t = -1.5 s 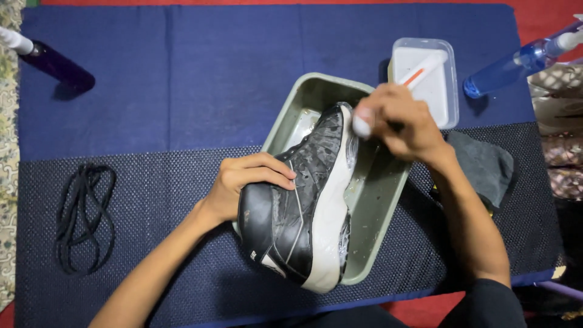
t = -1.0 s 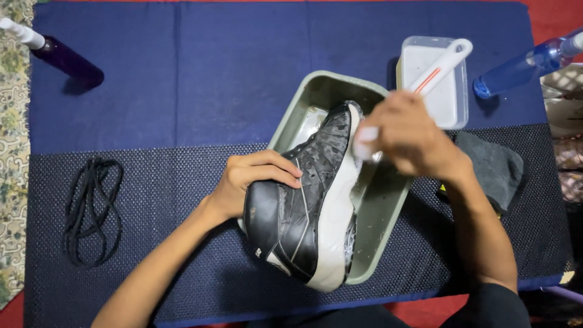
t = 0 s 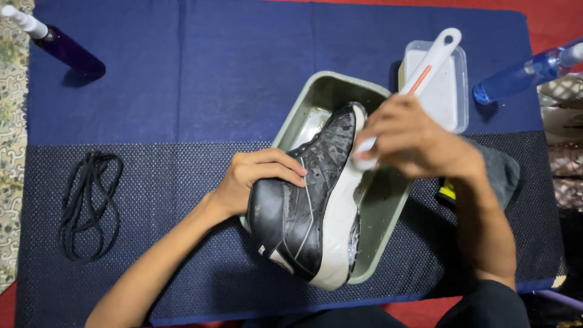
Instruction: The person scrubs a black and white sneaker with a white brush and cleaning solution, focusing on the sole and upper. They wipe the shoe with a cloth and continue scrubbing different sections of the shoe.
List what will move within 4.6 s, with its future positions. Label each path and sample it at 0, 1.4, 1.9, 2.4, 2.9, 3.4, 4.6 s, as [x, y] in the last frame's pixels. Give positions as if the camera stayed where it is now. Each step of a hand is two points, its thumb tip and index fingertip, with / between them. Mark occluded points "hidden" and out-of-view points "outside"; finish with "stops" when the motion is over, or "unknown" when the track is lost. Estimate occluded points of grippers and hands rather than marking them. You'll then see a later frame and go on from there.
white brush with orange stripe: [412, 91] [413, 102] [413, 104] [411, 104] [412, 106] [406, 118] [401, 179]
right hand: [369, 150]/[379, 155] [370, 155]/[371, 168] [370, 156]/[375, 172] [376, 152]/[377, 170] [371, 159]/[368, 173] [359, 174]/[346, 187] [366, 257]/[355, 239]

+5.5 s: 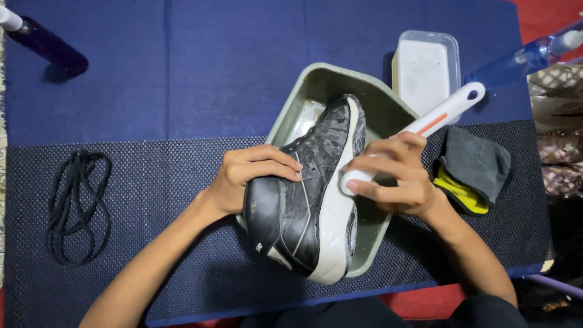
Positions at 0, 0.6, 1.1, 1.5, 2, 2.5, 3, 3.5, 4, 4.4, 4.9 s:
black and white sneaker: [307, 196] [306, 196] [311, 189] [316, 187] [317, 188] [307, 196] [304, 197] [305, 196] stops
white brush with orange stripe: [414, 133] [436, 96] [439, 193] [431, 208] stops
gray and yellow cloth: [473, 170] [473, 170] [473, 170] [473, 170] [490, 151] [359, 89] [358, 148] [412, 169] [352, 204] [333, 272] [370, 308]
right hand: [359, 171]/[357, 178] [379, 125]/[378, 133] [450, 155]/[452, 140] [462, 167]/[475, 147] [493, 176]/[507, 159] [375, 113]/[356, 78] [375, 174]/[353, 140] [435, 163]/[428, 136] [373, 223]/[336, 200] [320, 314]/[309, 310] outside/[402, 320]

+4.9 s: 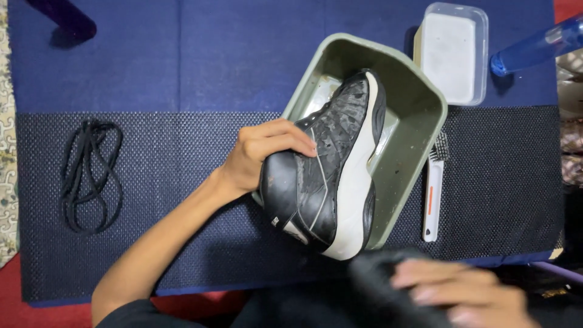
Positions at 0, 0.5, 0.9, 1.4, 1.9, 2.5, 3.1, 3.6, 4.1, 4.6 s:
black and white sneaker: [325, 169] [326, 169] [324, 171] [325, 172] [326, 171] [340, 164] [343, 147] [347, 135] [364, 128] [421, 134]
white brush with orange stripe: [435, 187] [435, 187] [435, 187] [435, 187] [435, 187] [435, 187] [435, 187] [435, 187] [472, 170] [517, 169]
gray and yellow cloth: [387, 287] [333, 282] [486, 202] [392, 172] [499, 230] [523, 192] [526, 176] stops
green plastic basin: [357, 139] [357, 139] [357, 139] [357, 139] [357, 139] [372, 143] [344, 117] [345, 104] stops
left hand: [309, 158]/[312, 156] [310, 158]/[313, 155] [311, 159]/[315, 156] [312, 159]/[315, 156] [312, 159]/[315, 156] [317, 159]/[320, 159] [326, 163]/[321, 149] [333, 167]/[324, 125] [376, 201]/[382, 196] [404, 76]/[459, 105]
right hand: [442, 325]/[418, 300] [338, 310]/[313, 303] [503, 232]/[473, 184] [390, 199]/[367, 162] [530, 255]/[503, 233] [517, 191]/[564, 181] [391, 151]/[406, 115] [431, 140]/[436, 112] [436, 191]/[467, 162] [457, 170]/[471, 150]

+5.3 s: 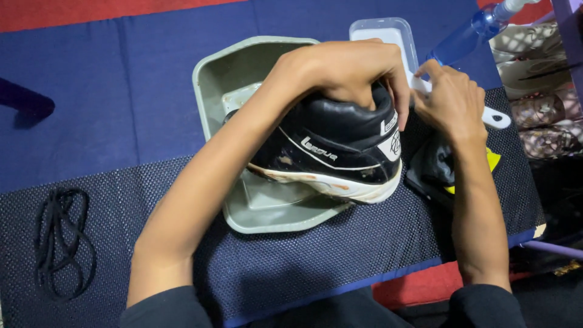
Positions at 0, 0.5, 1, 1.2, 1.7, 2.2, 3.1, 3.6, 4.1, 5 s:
black and white sneaker: [328, 146] [327, 150] [320, 164] [309, 173] [276, 180] [281, 176] [278, 171] [279, 170] [286, 165] [266, 158]
white brush with orange stripe: [451, 100] [439, 87] [426, 80] [432, 76] [432, 95] [418, 152] [400, 136] [399, 167] [394, 161] [326, 131]
left hand: [362, 98]/[402, 126] [353, 98]/[351, 88] [331, 136]/[348, 132] [322, 165]/[328, 172] [289, 200]/[290, 201] [281, 202]/[292, 205] [272, 193]/[253, 167] [279, 198]/[230, 173] [317, 267]/[245, 221] [296, 220]/[234, 178]
right hand: [413, 89]/[422, 75] [414, 79]/[425, 60] [414, 71]/[426, 44] [433, 73]/[438, 60] [422, 101]/[419, 81] [419, 157]/[428, 144] [409, 133]/[419, 116] [405, 142]/[404, 118] [391, 148]/[406, 122] [358, 134]/[361, 100]

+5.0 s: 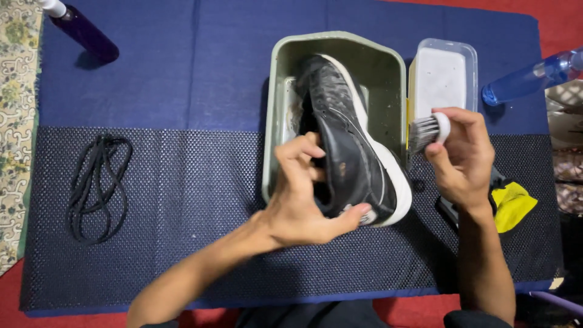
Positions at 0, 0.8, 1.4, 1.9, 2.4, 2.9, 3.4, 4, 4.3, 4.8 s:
black and white sneaker: [351, 146] [346, 189] [344, 191] [342, 200] [340, 175] [342, 177] [343, 182] [342, 181] [340, 181] [332, 194]
white brush with orange stripe: [442, 130] [435, 202] [423, 91] [409, 98] [400, 108] [400, 66] [385, 75] [389, 82] [389, 91] [386, 94]
green plastic basin: [337, 128] [357, 145] [337, 144] stops
left hand: [364, 213]/[317, 158] [307, 205]/[301, 132] [344, 196]/[326, 129] [342, 203]/[325, 120] [328, 229]/[328, 103] [330, 225]/[326, 91] [329, 226]/[320, 78] [327, 227]/[322, 83] [326, 227]/[323, 83] [217, 131]/[324, 75]
right hand: [430, 144]/[438, 112] [408, 207]/[433, 167] [366, 145]/[346, 133] [337, 155]/[334, 158] [333, 190]/[324, 187] [365, 146]/[345, 139] [345, 117]/[328, 120] [353, 128]/[350, 118] [364, 148]/[346, 150] [304, 182]/[292, 187]

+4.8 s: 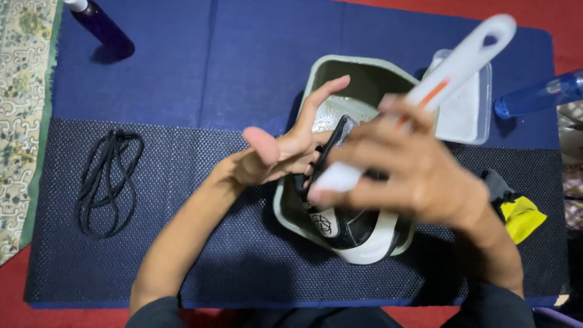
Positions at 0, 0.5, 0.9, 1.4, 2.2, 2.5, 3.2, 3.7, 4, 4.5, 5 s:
black and white sneaker: [355, 205] [349, 212] [353, 179] [363, 153] [361, 179] [362, 173] [357, 183] [357, 172] [361, 180] stops
white brush with orange stripe: [414, 108] [427, 105] [445, 125] [436, 136] [453, 171] [451, 194] [439, 140] [424, 162] [506, 107] [526, 144] [552, 100]
left hand: [249, 137]/[349, 85] [260, 136]/[353, 84] [275, 139]/[354, 81] [287, 143]/[357, 85] [327, 174]/[370, 127] [345, 168]/[362, 121] [346, 169]/[355, 113] [345, 171]/[353, 111] [342, 165]/[353, 110] stops
right hand: [325, 190]/[313, 195] [318, 196]/[302, 199] [339, 217]/[332, 222] [318, 202]/[303, 210] [383, 246]/[352, 235] [382, 250]/[356, 256] [394, 220]/[369, 210] [365, 219]/[352, 218] [491, 123]/[508, 94] [464, 112]/[485, 98] [519, 89]/[541, 90]

